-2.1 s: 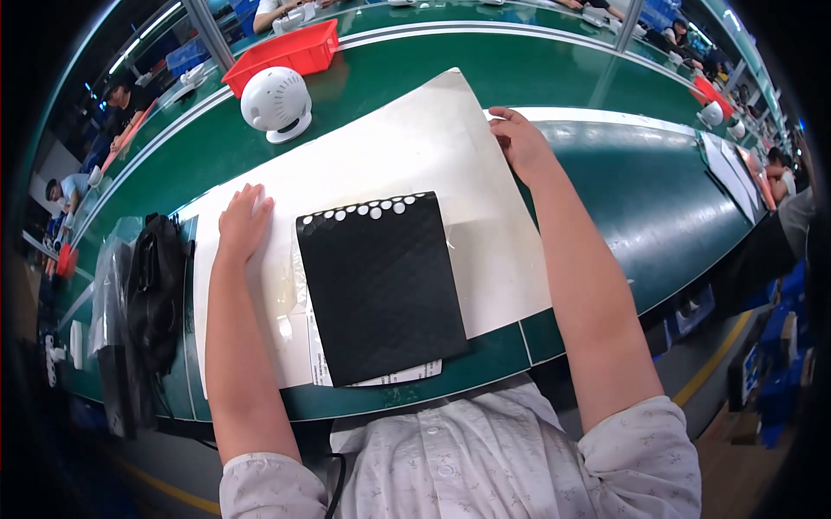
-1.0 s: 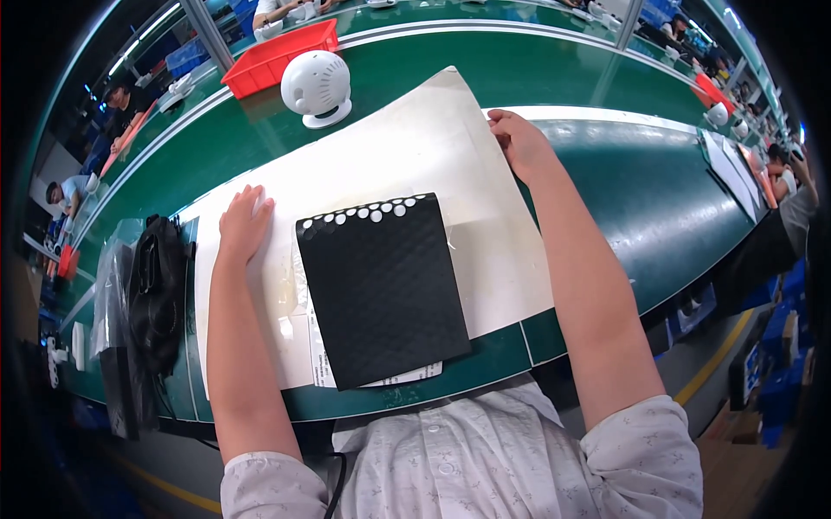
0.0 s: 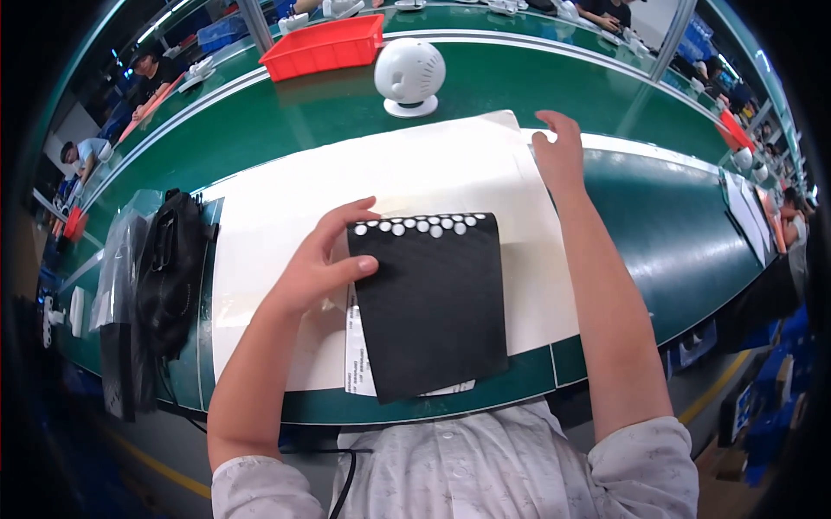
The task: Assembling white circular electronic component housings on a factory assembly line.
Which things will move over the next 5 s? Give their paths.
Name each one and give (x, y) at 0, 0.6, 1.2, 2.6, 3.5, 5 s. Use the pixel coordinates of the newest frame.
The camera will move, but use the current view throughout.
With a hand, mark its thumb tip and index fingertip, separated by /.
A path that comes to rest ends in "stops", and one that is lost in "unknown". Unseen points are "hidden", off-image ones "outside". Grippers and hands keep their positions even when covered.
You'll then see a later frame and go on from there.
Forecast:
white round fan with circular base: (409, 77) (423, 63) (334, 247) (406, 263) stops
black sheet of adhesive pads: (430, 304) (463, 313) (501, 398) (459, 344) (486, 358) (481, 358)
small black round rubber pad: hidden hidden hidden hidden (380, 191) (375, 239)
small black round rubber pad: hidden hidden hidden (455, 261) (425, 152) (423, 199)
left hand: (373, 265)/(373, 219) (396, 285)/(389, 232) (405, 420)/(422, 392) (412, 369)/(386, 372) (417, 390)/(413, 371) (424, 379)/(423, 363)
right hand: (534, 132)/(533, 118) (425, 118)/(431, 102) (486, 180)/(475, 175) (428, 368)/(438, 337) (460, 242)/(401, 161) (446, 310)/(456, 307)

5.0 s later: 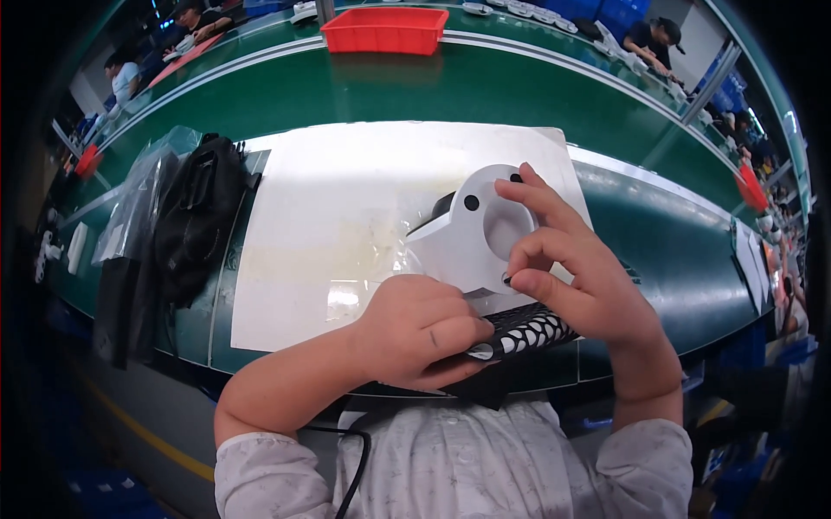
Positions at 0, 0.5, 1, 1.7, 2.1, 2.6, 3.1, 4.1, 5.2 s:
white round fan with circular base: (474, 236) (474, 236) (474, 236) (474, 236) (474, 236) (546, 110) (611, 110) (710, 126) (710, 126)
black sheet of adhesive pads: (513, 344) (514, 344) (508, 347) (524, 333) (524, 339) (496, 312) (457, 286) (418, 253) (418, 253)
small black round rubber pad: (471, 202) (471, 202) (471, 202) (471, 202) (471, 202) (526, 97) hidden hidden hidden
small black round rubber pad: (515, 179) (517, 181) (517, 181) (517, 181) (517, 181) (555, 85) hidden hidden hidden
small black round rubber pad: (508, 279) (508, 282) (506, 282) (506, 282) (506, 282) (546, 137) hidden hidden hidden
left hand: (478, 349)/(487, 330) (477, 349)/(485, 332) (470, 345)/(471, 328) (467, 341)/(470, 323) (467, 345)/(469, 328) (473, 303)/(455, 295) (458, 226)/(454, 230) outside outside
right hand: (520, 280)/(527, 280) (530, 301)/(528, 276) (533, 348)/(534, 308) (560, 255)/(560, 250) (566, 279)/(568, 255) (579, 123)/(577, 124) (590, 157)/(591, 144) (555, 170)/(550, 162) (557, 171)/(552, 163)

